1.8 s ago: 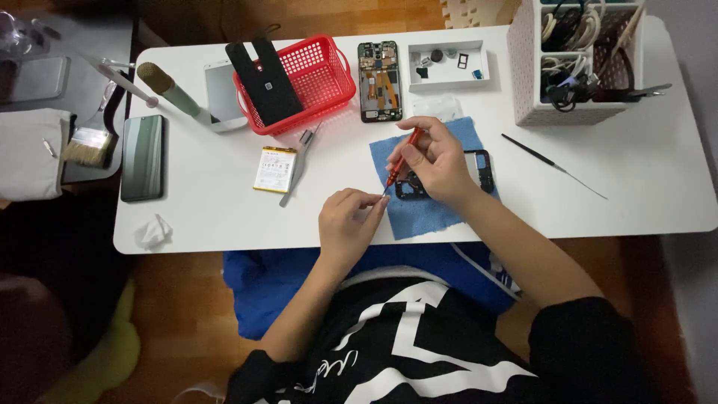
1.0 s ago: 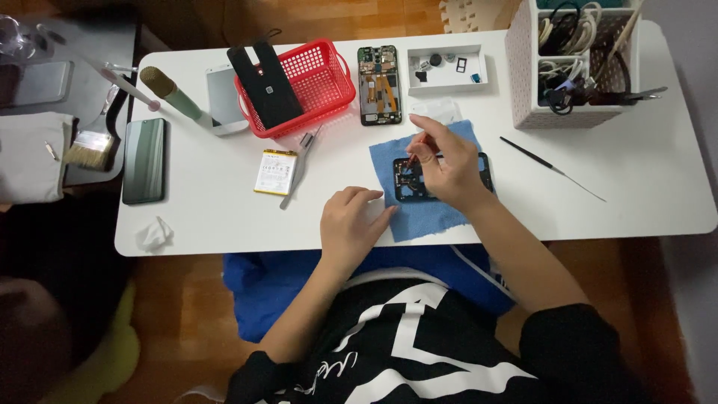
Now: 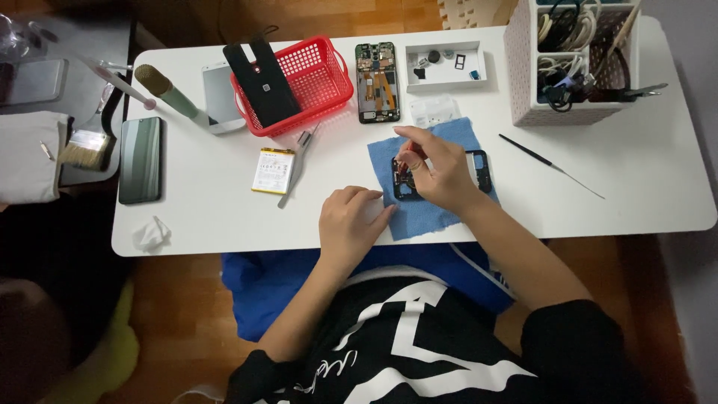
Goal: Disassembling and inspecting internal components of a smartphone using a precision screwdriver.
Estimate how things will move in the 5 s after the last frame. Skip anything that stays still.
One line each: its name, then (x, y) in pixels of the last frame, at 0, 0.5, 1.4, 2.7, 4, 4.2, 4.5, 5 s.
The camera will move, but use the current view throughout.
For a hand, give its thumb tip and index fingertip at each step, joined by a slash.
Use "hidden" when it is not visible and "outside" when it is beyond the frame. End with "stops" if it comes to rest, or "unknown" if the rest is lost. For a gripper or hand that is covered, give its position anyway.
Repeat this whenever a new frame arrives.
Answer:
right hand: (401, 151)/(397, 131) (397, 152)/(391, 130) (395, 161)/(388, 142) (393, 162)/(392, 133) (416, 60)/(411, 56) (418, 59)/(413, 64) (429, 71)/(420, 58) (436, 100)/(436, 107)

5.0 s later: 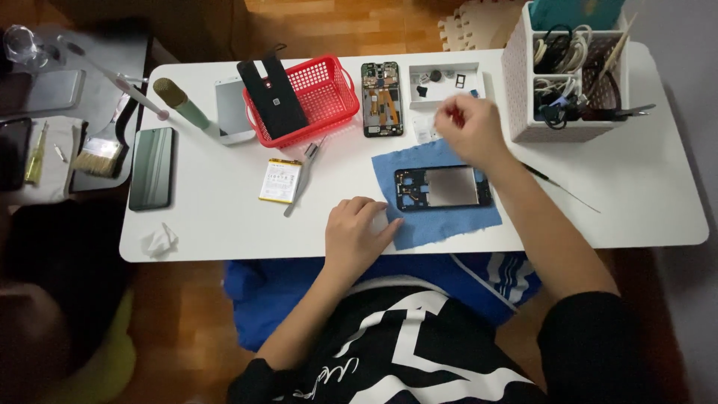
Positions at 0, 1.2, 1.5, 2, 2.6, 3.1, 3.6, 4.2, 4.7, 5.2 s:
red precision screwdriver: hidden hidden hidden (426, 174) (425, 171) (425, 171) (426, 174) (426, 173) (447, 171) (429, 171)
right hand: (438, 116)/(438, 123) (415, 194)/(408, 193) (416, 194)/(408, 192) (420, 189)/(408, 192) (418, 188)/(408, 193) (419, 187)/(408, 192) (416, 192)/(411, 194) (417, 189)/(410, 191) (452, 152)/(441, 143) (424, 163)/(424, 165)

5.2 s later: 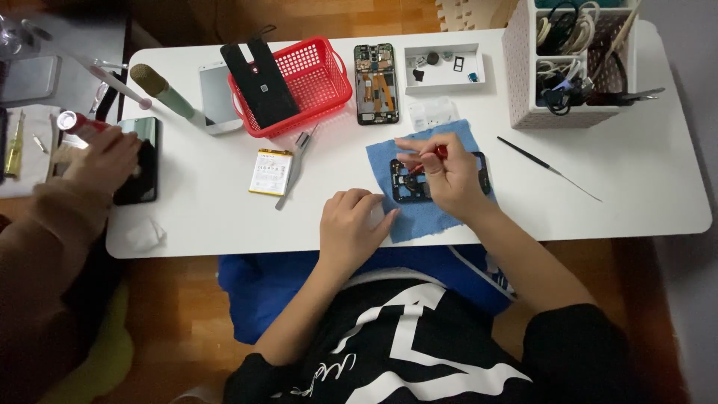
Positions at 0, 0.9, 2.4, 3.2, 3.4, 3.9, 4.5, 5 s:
red precision screwdriver: (426, 160) (458, 99) (452, 126) (439, 154) stops
right hand: (422, 153)/(421, 154) (454, 86)/(456, 89) (470, 102)/(469, 84) (449, 143)/(460, 119) (445, 146)/(456, 122) (441, 148)/(451, 122) stops

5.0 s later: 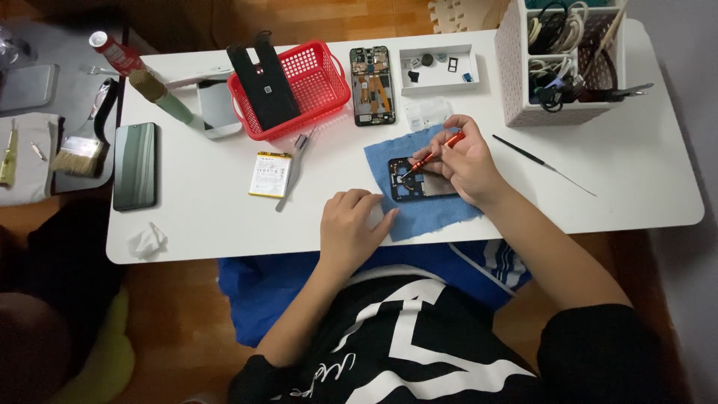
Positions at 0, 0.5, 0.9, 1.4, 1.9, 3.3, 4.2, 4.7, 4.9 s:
red precision screwdriver: (432, 156) (432, 155) (429, 158) (425, 169) (440, 158) stops
right hand: (437, 151)/(446, 124) (437, 151)/(446, 123) (432, 154)/(443, 127) (430, 163)/(443, 134) (438, 161)/(465, 110) (429, 163)/(451, 119) stops

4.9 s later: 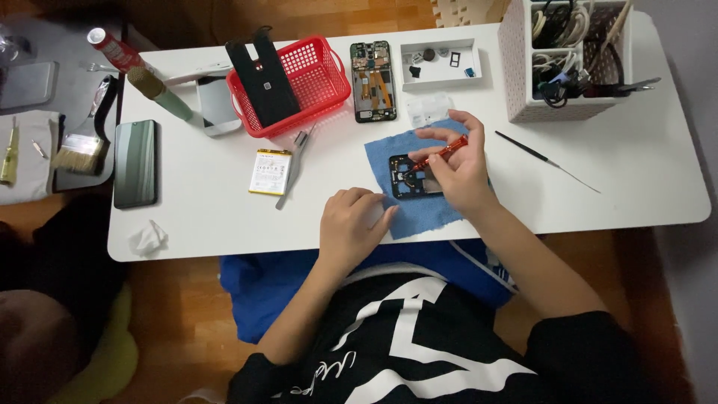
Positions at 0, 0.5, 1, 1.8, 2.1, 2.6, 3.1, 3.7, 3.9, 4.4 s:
red precision screwdriver: (439, 156) (425, 160) (402, 160) (404, 157) (404, 156) (406, 153) (406, 155) (458, 125) (477, 113) (445, 96)
left hand: (394, 208)/(384, 198) (393, 209)/(383, 199) (393, 209)/(383, 199) (392, 209)/(382, 198) (392, 208)/(382, 197) (392, 208)/(382, 197) (392, 208)/(382, 197) (392, 209)/(383, 198) (393, 211)/(384, 199) (407, 117)/(410, 106)
right hand: (431, 158)/(454, 115) (421, 160)/(424, 127) (401, 155)/(384, 129) (398, 153)/(400, 142) (402, 147)/(389, 129) (390, 155)/(399, 138) (402, 152)/(398, 128) (409, 144)/(417, 119) (487, 95)/(507, 65) (434, 103)/(434, 93)

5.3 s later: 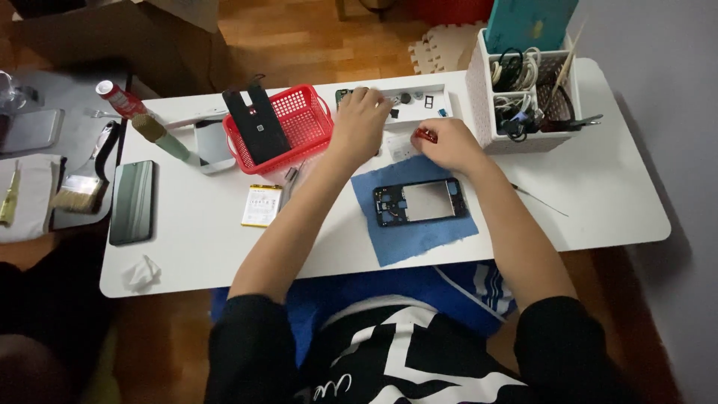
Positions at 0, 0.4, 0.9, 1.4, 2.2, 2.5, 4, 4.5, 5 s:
red precision screwdriver: (425, 135) (425, 134) (425, 134) (426, 132) (445, 111) (471, 108) (479, 113) (480, 100) (419, 127)
tiny phone component: hidden hidden hidden hidden hidden hidden hidden (450, 93) (402, 123)
left hand: (379, 119)/(387, 109) (387, 100)/(393, 95) (382, 100)/(388, 91) (389, 103)/(393, 94) (394, 70)/(400, 64) (395, 110)/(403, 103) (447, 117)/(447, 111) (446, 88)/(447, 78) (400, 127)/(398, 119)
right hand: (415, 140)/(415, 140) (419, 139)/(417, 141) (417, 139)/(414, 139) (418, 136)/(414, 133) (433, 110)/(429, 109) (474, 88)/(457, 91) (484, 88)/(470, 94) (470, 88)/(460, 96) (400, 130)/(403, 127)

